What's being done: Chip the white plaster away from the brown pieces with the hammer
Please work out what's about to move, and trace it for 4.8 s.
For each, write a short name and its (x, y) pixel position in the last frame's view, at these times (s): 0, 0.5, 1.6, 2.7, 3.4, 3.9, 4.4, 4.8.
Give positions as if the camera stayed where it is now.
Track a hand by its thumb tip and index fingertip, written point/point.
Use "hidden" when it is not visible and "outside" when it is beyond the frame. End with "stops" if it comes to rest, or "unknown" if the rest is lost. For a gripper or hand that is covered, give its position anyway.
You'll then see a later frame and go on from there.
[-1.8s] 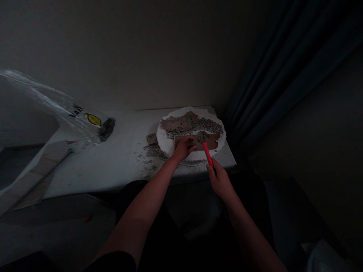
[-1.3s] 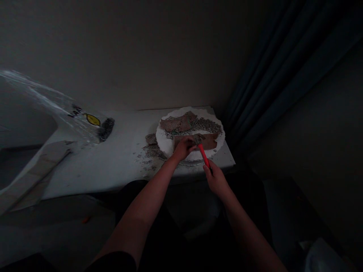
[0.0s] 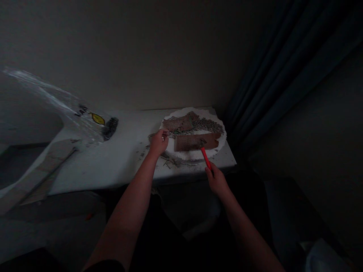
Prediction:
hammer with red and black handle: (209, 165) (211, 164) (219, 161) (218, 161) (211, 160) stops
left hand: (166, 138)/(168, 132) (163, 164)/(163, 163) (194, 141)/(193, 140) (197, 143)/(196, 145) stops
right hand: (207, 168)/(204, 162) (209, 168)/(207, 162) (216, 165)/(214, 159) (216, 164)/(214, 159) (210, 163)/(206, 159) stops

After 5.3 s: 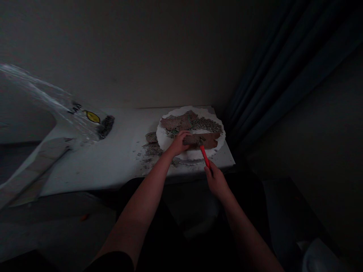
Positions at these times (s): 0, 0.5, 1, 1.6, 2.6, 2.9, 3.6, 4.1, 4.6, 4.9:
hammer with red and black handle: (208, 162) (208, 160) (208, 161) (214, 161) stops
left hand: (192, 145)/(193, 139) (193, 147)/(193, 144) (188, 149)/(193, 142) (158, 153)/(159, 152) (164, 160)/(165, 156) (162, 158)/(161, 155) (176, 139)/(176, 137) (197, 143)/(197, 143) stops
right hand: (205, 166)/(203, 159) (206, 165)/(204, 157) (204, 165)/(203, 158) (212, 165)/(211, 160) stops

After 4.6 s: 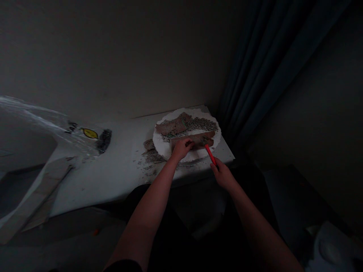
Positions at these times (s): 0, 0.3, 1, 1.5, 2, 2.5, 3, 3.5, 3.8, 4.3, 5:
hammer with red and black handle: (213, 160) (213, 160) (209, 158) (207, 158) (207, 158) (207, 158) (205, 162) (214, 159) stops
left hand: (194, 144)/(194, 144) (194, 144)/(194, 144) (194, 145)/(194, 145) (195, 145)/(194, 147) (195, 146)/(194, 147) (189, 147)/(191, 141) (163, 141)/(164, 134) (159, 165)/(161, 163) (158, 164)/(160, 162) (178, 144)/(175, 141) (195, 143)/(193, 147)
right hand: (211, 164)/(209, 158) (211, 164)/(209, 158) (207, 161)/(203, 157) (206, 162)/(203, 157) (206, 161)/(203, 157) (205, 163)/(201, 158) (204, 166)/(201, 161) (212, 163)/(209, 159) stops

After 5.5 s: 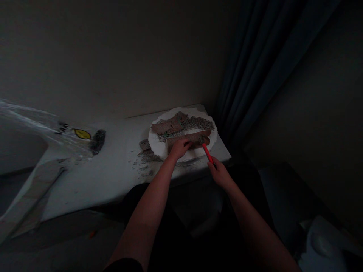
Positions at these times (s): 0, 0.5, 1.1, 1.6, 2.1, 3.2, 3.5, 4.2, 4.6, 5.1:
hammer with red and black handle: (210, 159) (210, 159) (206, 156) (205, 155) (203, 158) (204, 159) (202, 159) (207, 153) (203, 138) (203, 139)
left hand: (192, 143)/(190, 148) (192, 143)/(191, 147) (193, 144)/(191, 147) (193, 145)/(191, 147) (183, 146)/(186, 142) (181, 147)/(186, 144) (181, 146)/(186, 144) (179, 147)/(184, 143) (175, 149)/(179, 147) (200, 172)/(202, 170)
right hand: (208, 162)/(205, 158) (208, 162)/(205, 159) (205, 159)/(201, 155) (203, 161)/(199, 156) (202, 163)/(199, 157) (202, 164)/(201, 157) (201, 165)/(200, 158) (205, 156)/(203, 151) (199, 138)/(201, 133) (194, 141)/(194, 141)

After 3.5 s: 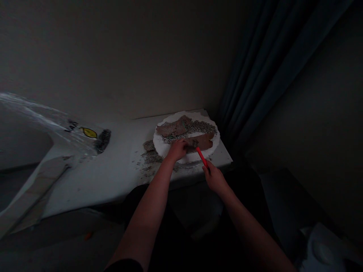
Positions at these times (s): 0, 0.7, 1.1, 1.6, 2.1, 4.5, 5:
hammer with red and black handle: (205, 162) (210, 156) (206, 142) stops
left hand: (185, 149)/(189, 147) (183, 149)/(187, 146) (179, 151)/(182, 149) (203, 175)/(205, 173) (213, 221)/(214, 217) (203, 180)/(201, 181) (182, 154)/(183, 150)
right hand: (204, 168)/(203, 161) (208, 159)/(206, 154) (202, 141)/(204, 137) (198, 145)/(198, 145) (183, 151)/(183, 152) stops

